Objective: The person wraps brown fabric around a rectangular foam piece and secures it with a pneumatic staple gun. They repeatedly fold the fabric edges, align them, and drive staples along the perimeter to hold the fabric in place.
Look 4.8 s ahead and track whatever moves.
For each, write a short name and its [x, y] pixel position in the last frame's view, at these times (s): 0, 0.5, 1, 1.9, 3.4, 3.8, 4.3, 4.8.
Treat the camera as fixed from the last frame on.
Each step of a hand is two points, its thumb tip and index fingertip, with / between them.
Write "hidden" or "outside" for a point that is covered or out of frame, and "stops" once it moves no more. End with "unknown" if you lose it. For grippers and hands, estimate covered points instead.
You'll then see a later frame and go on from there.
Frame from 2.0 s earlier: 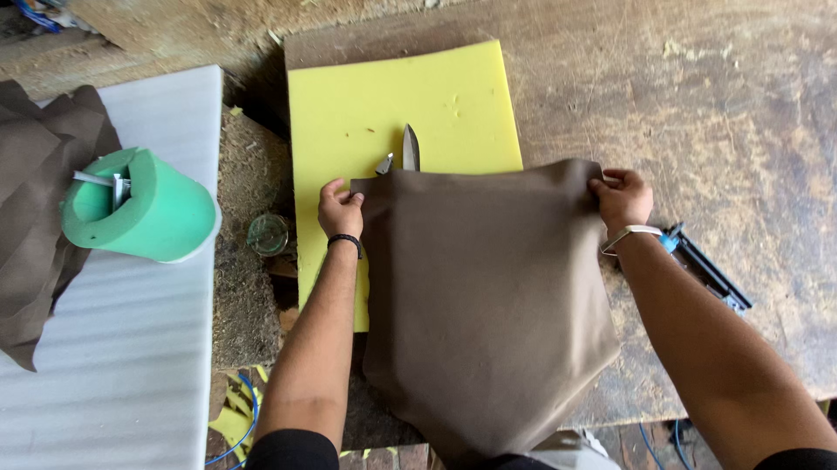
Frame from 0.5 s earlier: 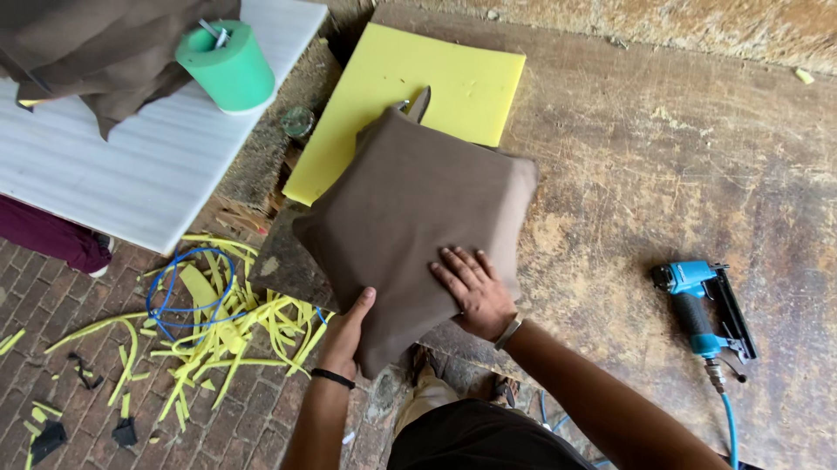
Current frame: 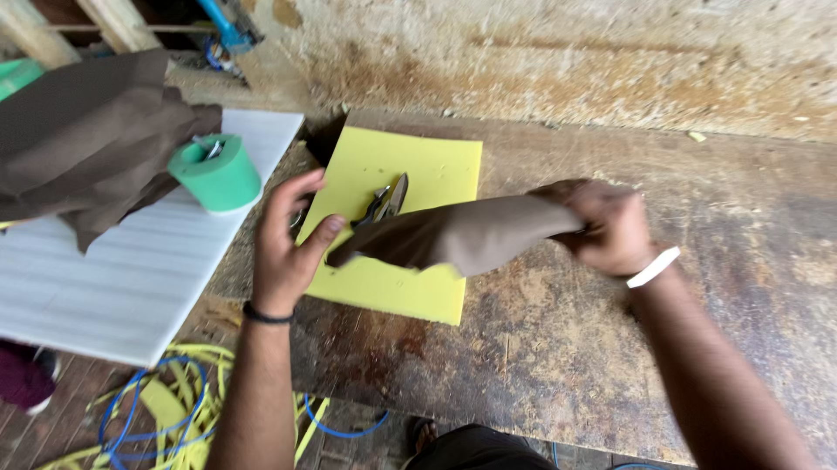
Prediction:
foam-padded board covered in brown fabric: [477, 232] [595, 270] [668, 294] [655, 274] [643, 289] [646, 277] [642, 285] [604, 276]
blue pneumatic staple gun: [641, 337] [641, 337] [641, 337] [691, 328] [744, 250] [683, 334] [736, 351] [736, 351]
left hand: [335, 223]/[323, 187] [617, 245]/[610, 159] [709, 221]/[679, 153] [666, 215]/[675, 144] [660, 231]/[674, 154] [655, 229]/[651, 158] [686, 255]/[691, 184] [625, 163]/[641, 191]
right hand: [552, 217]/[553, 212] [640, 208]/[637, 166] [686, 198]/[685, 224] [646, 317]/[671, 308] [737, 287]/[733, 267] [671, 356]/[685, 324] [742, 179]/[702, 198] [686, 191]/[679, 206]

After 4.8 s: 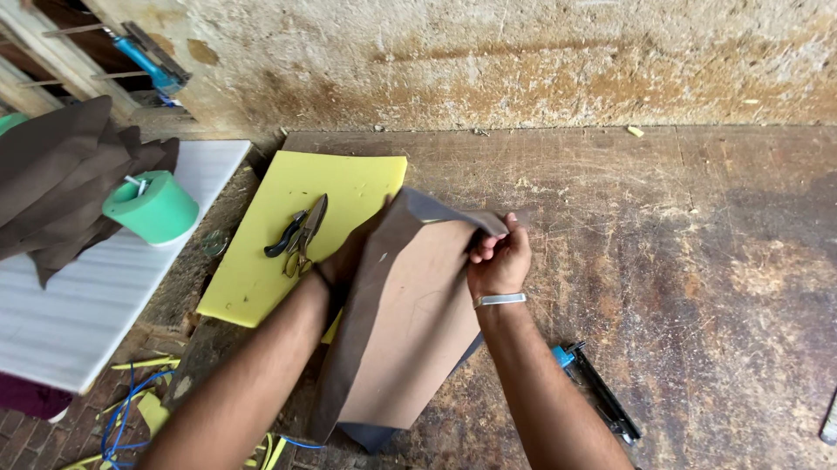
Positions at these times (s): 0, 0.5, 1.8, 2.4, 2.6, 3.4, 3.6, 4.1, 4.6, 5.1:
foam-padded board covered in brown fabric: [405, 320] [379, 297] [368, 333] [364, 316] [383, 323] [402, 342] [369, 337] [384, 340] [428, 346] [418, 349]
blue pneumatic staple gun: [591, 388] [591, 388] [482, 270] [558, 351] [558, 375] [521, 434] [521, 434] [521, 434] [564, 365] outside
left hand: [393, 204]/[439, 226] [451, 214]/[466, 229] [416, 266]/[451, 247] [297, 230]/[313, 202] [277, 299]/[305, 282] [321, 402]/[357, 349] [298, 357]/[339, 357] [334, 428]/[312, 356] [393, 434]/[359, 362] [384, 432]/[347, 361]
right hand: [515, 216]/[504, 234] [477, 220]/[460, 238] [469, 284]/[474, 285] [542, 371]/[572, 351] [499, 381]/[516, 358] outside outside [350, 436]/[349, 452] [552, 380]/[578, 343] outside

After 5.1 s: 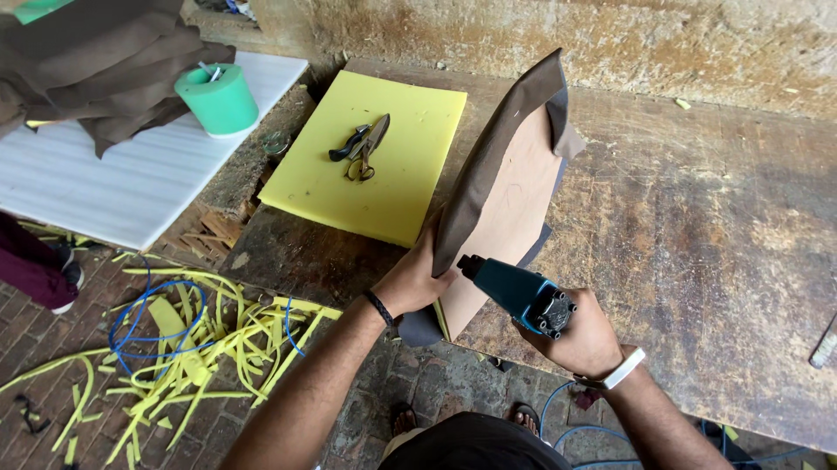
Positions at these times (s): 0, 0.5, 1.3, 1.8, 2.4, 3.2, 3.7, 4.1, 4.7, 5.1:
foam-padded board covered in brown fabric: [501, 202] [496, 210] [688, 124] [519, 176] [505, 157] [624, 144] [654, 112] [688, 112] [698, 119] [688, 107]
blue pneumatic staple gun: [523, 298] [549, 282] [614, 313] stops
left hand: [455, 270]/[441, 203] [453, 278]/[442, 208] [579, 240]/[565, 187] [410, 128]/[445, 105] [576, 52]/[609, 30] [649, 107]/[662, 71] [588, 46]/[576, 50] [592, 82]/[598, 59] [579, 100]/[586, 67] [591, 92]/[580, 85]
right hand: [521, 327]/[529, 315] [544, 311]/[554, 304] [605, 198]/[590, 162] [646, 160]/[662, 145] [568, 209]/[565, 214] [692, 64]/[667, 55] [808, 68]/[793, 61] outside/[828, 87] outside outside

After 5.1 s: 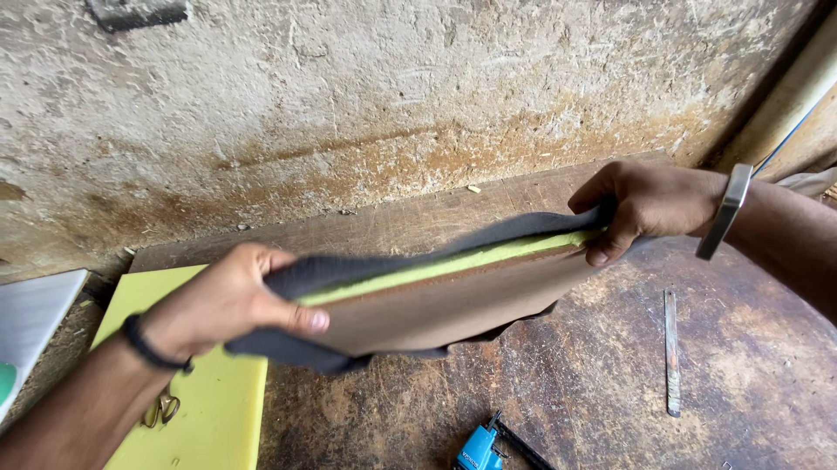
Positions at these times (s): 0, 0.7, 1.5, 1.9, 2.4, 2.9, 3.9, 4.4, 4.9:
foam-padded board covered in brown fabric: [438, 290] [339, 419] [348, 426] [313, 459] [320, 418] [337, 408] [343, 397] [373, 358] [368, 356]
blue pneumatic staple gun: [494, 448] [494, 448] [494, 448] [494, 448] [494, 448] [511, 434] [507, 320] [528, 426] [506, 449]
left hand: [320, 329]/[319, 297] [407, 273]/[430, 292] [359, 376]/[363, 290] [323, 347]/[308, 288] [353, 297]/[344, 223] [380, 283]/[380, 214] [387, 286]/[382, 212] [386, 302]/[388, 222] [285, 417]/[309, 349]
right hand: [581, 267]/[583, 254] [439, 277]/[438, 292] [398, 313]/[393, 342] [367, 325]/[352, 353] [493, 421]/[503, 405] [493, 447]/[507, 417] [501, 341]/[505, 329] [501, 424]/[510, 377] [275, 459]/[299, 360]

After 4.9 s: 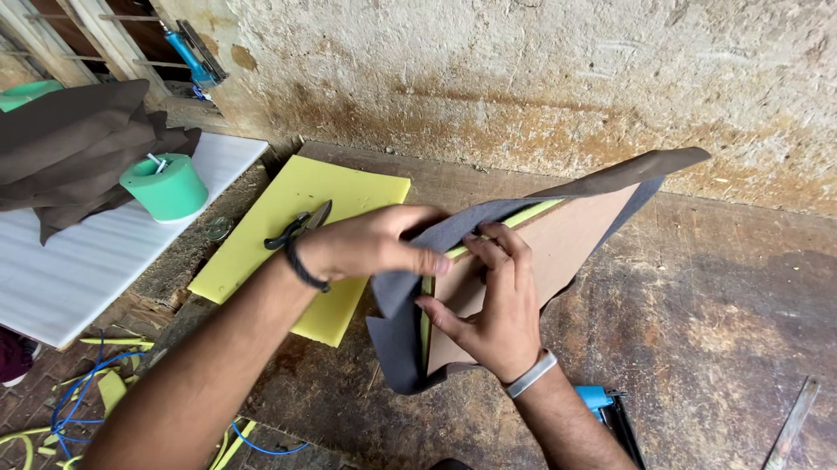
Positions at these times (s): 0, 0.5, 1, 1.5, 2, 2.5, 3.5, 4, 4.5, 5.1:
foam-padded board covered in brown fabric: [523, 255] [508, 235] [481, 236] [468, 227] [471, 247] [499, 262] [491, 264] [510, 281] [458, 279] [463, 271]
blue pneumatic staple gun: [608, 418] [608, 418] [608, 418] [608, 418] [592, 409] [575, 335] [595, 346] [600, 400] [600, 400] [575, 414]
left hand: [448, 264]/[470, 234] [414, 272]/[414, 269] [402, 190]/[452, 182] [410, 209]/[429, 208] [438, 236]/[430, 184] [459, 244]/[462, 189] [428, 296]/[446, 211] [511, 310]/[507, 207] [481, 195]/[494, 168] [496, 230]/[518, 167]
right hand: [416, 300]/[472, 230] [408, 298]/[473, 244] [432, 261]/[419, 283] [420, 241]/[409, 256] [548, 405]/[594, 382] [561, 363]/[567, 342] [580, 367]/[595, 364] [605, 268]/[557, 288] [517, 224]/[500, 241] [544, 401]/[579, 384]

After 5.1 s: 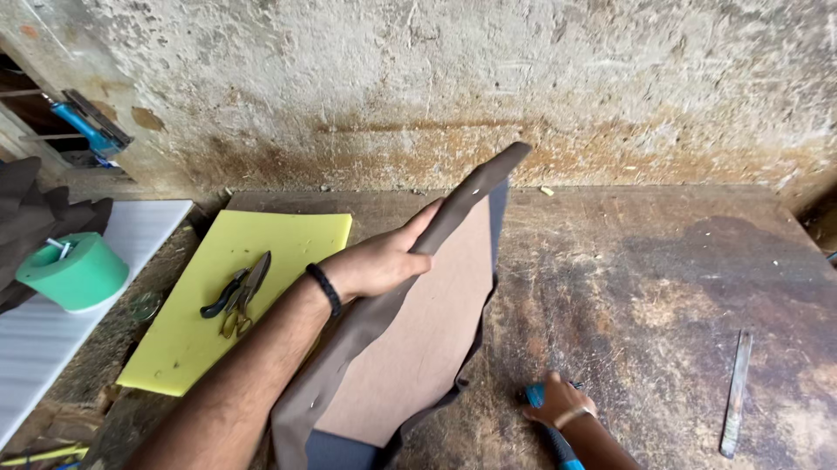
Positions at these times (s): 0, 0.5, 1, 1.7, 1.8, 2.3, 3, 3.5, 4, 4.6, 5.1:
foam-padded board covered in brown fabric: [405, 313] [407, 315] [409, 322] [418, 319] [422, 315] [430, 308] [431, 305] [433, 309] [324, 347] [347, 362] [418, 391]
blue pneumatic staple gun: [549, 418] [557, 398] [551, 248] [529, 284] [526, 289] [484, 362] [518, 353] [508, 384] [575, 406] [535, 411] [535, 411]
left hand: [429, 265]/[438, 197] [433, 258]/[451, 187] [437, 265]/[453, 195] [448, 268]/[460, 187] [456, 281]/[465, 184] [429, 270]/[436, 207] [440, 255]/[441, 197] [444, 247]/[445, 191] [257, 317]/[259, 300] outside/[271, 438] [303, 399]/[339, 387]
right hand: [519, 412]/[547, 385] [548, 388]/[557, 390] [528, 256]/[537, 236] [513, 287]/[516, 262] [516, 286]/[521, 261] [478, 353]/[481, 313] [507, 313]/[512, 298] [499, 327]/[509, 315] [572, 421]/[585, 412] [471, 315]/[477, 323] [485, 288]/[490, 293]

